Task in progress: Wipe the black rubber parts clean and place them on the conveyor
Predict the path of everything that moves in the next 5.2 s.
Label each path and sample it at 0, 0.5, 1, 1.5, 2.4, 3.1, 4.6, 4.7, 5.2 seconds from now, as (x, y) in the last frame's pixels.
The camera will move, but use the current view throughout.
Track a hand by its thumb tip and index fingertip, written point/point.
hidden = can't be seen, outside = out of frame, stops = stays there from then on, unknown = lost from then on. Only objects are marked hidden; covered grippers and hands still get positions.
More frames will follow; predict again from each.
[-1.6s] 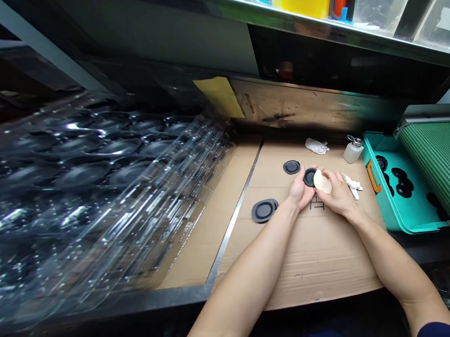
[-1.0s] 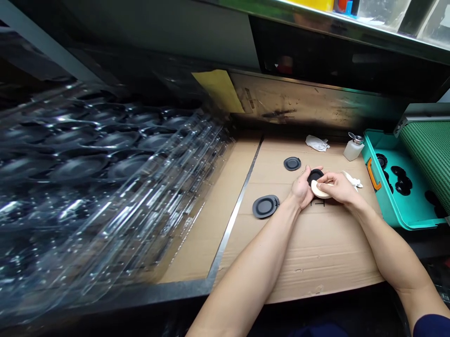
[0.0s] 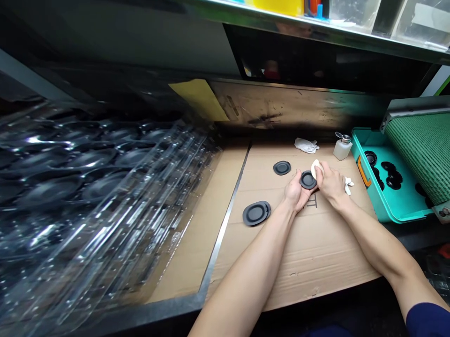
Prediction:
black round rubber part: (308, 180) (307, 178) (304, 179) (296, 176) (314, 181) (313, 181) (314, 187) stops
cream half-round sponge pad: (315, 168) (312, 171) (308, 180) (324, 192) stops
white twisted wiping cloth: (349, 185) (349, 185) (349, 185) (344, 177) (335, 163) (345, 138) (318, 183) stops
left hand: (299, 171)/(312, 169) (298, 171)/(311, 167) (298, 171)/(310, 167) (287, 171)/(298, 164) (305, 168)/(324, 177) (304, 167)/(321, 175) (310, 173)/(321, 188) stops
right hand: (312, 175)/(316, 170) (309, 177)/(313, 170) (308, 178)/(312, 171) (332, 173)/(333, 176) (335, 160)/(332, 161) (351, 138)/(349, 137) (316, 180)/(316, 184) stops

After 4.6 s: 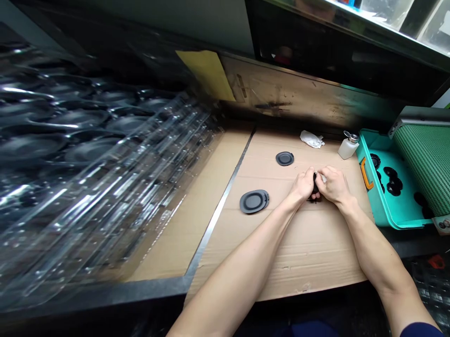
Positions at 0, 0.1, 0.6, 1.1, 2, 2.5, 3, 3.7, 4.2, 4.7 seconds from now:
black round rubber part: (315, 183) (315, 182) (314, 184) (298, 173) (299, 169) (307, 174) (310, 174) (304, 169) (311, 173) (312, 183)
cream half-round sponge pad: (328, 188) (328, 188) (328, 188) (328, 188) (328, 182) (330, 177) (324, 174) (325, 177) stops
white twisted wiping cloth: (323, 178) (324, 177) (323, 177) (338, 170) (353, 184) stops
left hand: (313, 167)/(322, 184) (314, 167)/(322, 184) (313, 168)/(321, 183) (293, 165)/(308, 166) (290, 157)/(302, 157) (302, 164)/(313, 166) (304, 165)/(318, 164) (301, 159)/(303, 158) (321, 176)/(306, 150) (317, 175)/(314, 175)
right hand: (318, 175)/(317, 180) (318, 176)/(317, 180) (318, 175)/(315, 177) (335, 167)/(333, 169) (325, 183)/(326, 180) (322, 172)/(322, 172) (317, 169)/(321, 168) (319, 172)/(323, 174) (320, 173)/(323, 175) (324, 171)/(328, 174)

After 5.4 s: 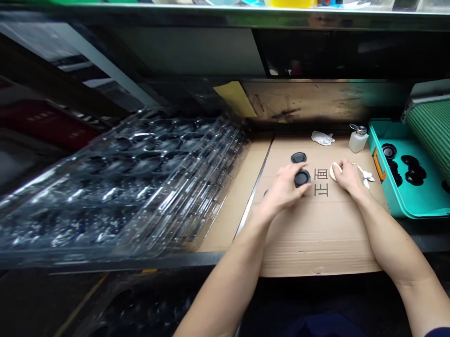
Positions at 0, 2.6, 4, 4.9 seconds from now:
black round rubber part: (302, 178) hidden (273, 196) (273, 196)
black round rubber part: hidden (370, 143) (319, 173) (316, 166)
cream half-round sponge pad: (335, 171) hidden (324, 167) (327, 166)
left hand: (311, 184)/(311, 164) (379, 136)/(376, 131) (320, 162)/(324, 166) (309, 158)/(318, 158)

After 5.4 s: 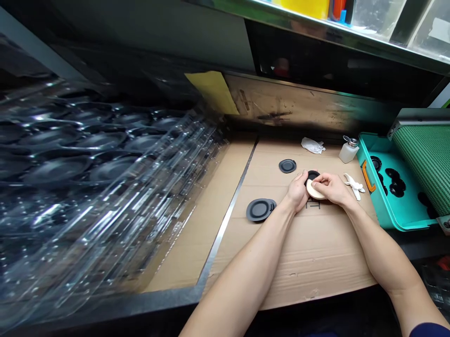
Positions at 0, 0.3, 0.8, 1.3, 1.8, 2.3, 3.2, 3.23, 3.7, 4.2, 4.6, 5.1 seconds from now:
black round rubber part: (313, 178) (310, 179) (315, 183) (313, 180) (302, 177) (309, 178) (307, 176) (305, 177) (313, 184) (309, 180) (300, 180) (299, 178)
cream half-round sponge pad: (315, 189) (316, 181) (322, 172) (325, 171) (326, 189) stops
white twisted wiping cloth: (354, 186) (354, 186) (354, 186) (354, 186) (354, 186) (319, 180) (313, 180) (317, 178) (319, 178) (340, 174) (357, 186) (357, 186)
left hand: (307, 170)/(316, 171) (308, 169)/(315, 172) (310, 172)/(317, 173) (306, 171)/(315, 173) (295, 169)/(308, 167) (302, 170)/(315, 167) (298, 170)/(312, 168) (297, 169)/(311, 168) (310, 170)/(318, 175) (302, 168)/(314, 170) (285, 168)/(306, 172) (293, 170)/(305, 169)
right hand: (313, 184)/(314, 185) (319, 178)/(318, 179) (319, 172)/(319, 172) (323, 171)/(324, 172) (334, 175)/(333, 175) (317, 178)/(313, 176) (314, 182)/(311, 184) (317, 180)/(314, 182) (320, 177)/(316, 177) (338, 172)/(335, 172) (321, 187)/(323, 182) (321, 182)/(324, 177)

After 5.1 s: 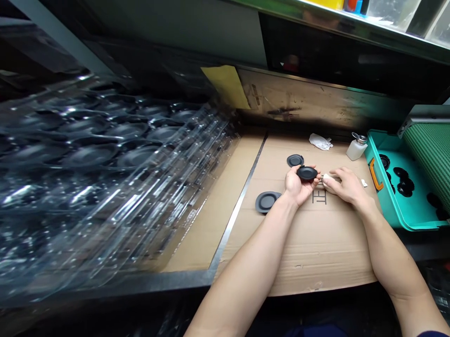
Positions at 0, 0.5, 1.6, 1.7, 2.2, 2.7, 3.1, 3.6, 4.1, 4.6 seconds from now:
black round rubber part: (307, 173) (310, 175) (323, 178) (322, 177) (320, 180) (323, 183) (322, 184) (322, 187) (322, 186) (320, 183)
white twisted wiping cloth: (364, 183) (351, 163) (366, 133) (368, 128) (328, 175) (330, 178) hidden hidden hidden (334, 180)
left hand: (301, 165)/(313, 164) (302, 165)/(315, 167) (317, 168)/(328, 169) (315, 167)/(327, 169) (315, 164)/(324, 180) (319, 169)/(328, 185) (318, 170)/(327, 187) (319, 172)/(326, 189) (318, 171)/(326, 187) (315, 170)/(328, 178)
right hand: (328, 178)/(331, 173) (350, 165)/(348, 166) (369, 133)/(367, 134) (365, 129)/(365, 131) (325, 173)/(325, 175) (326, 176)/(325, 179) (325, 178)/(324, 179) (324, 177)/(323, 179) (326, 179)/(324, 181) (328, 179)/(327, 182)

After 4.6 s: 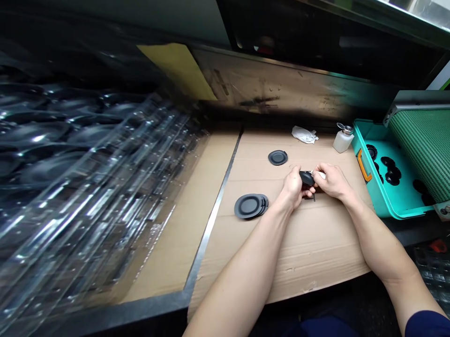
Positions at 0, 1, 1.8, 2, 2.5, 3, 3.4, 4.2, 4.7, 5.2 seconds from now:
black round rubber part: (307, 179) (292, 172) (303, 168) (305, 172) (300, 168) (309, 169) (308, 169) (290, 167) (268, 155) (263, 168)
cream half-round sponge pad: (328, 183) (328, 183) (307, 172) (317, 164) (324, 162) hidden hidden (316, 174) (314, 174) (318, 179)
white twisted wiping cloth: (321, 175) (335, 170) (351, 183) (351, 183) (351, 183) (351, 183) (351, 183) (351, 183) (351, 183) hidden
left hand: (300, 166)/(315, 173) (286, 165)/(303, 165) (296, 161)/(307, 158) (299, 165)/(309, 162) (289, 161)/(304, 158) (320, 173)/(295, 146) (320, 173)/(302, 151) (298, 177)/(293, 153) (274, 165)/(270, 140) (287, 160)/(280, 155)
right hand: (315, 174)/(314, 177) (331, 167)/(329, 169) (303, 178)/(303, 166) (309, 173)/(310, 165) (321, 165)/(323, 159) (316, 177)/(313, 170) (315, 176)/(313, 170) (311, 178)/(312, 171) (312, 178)/(312, 173) (342, 178)/(337, 177)

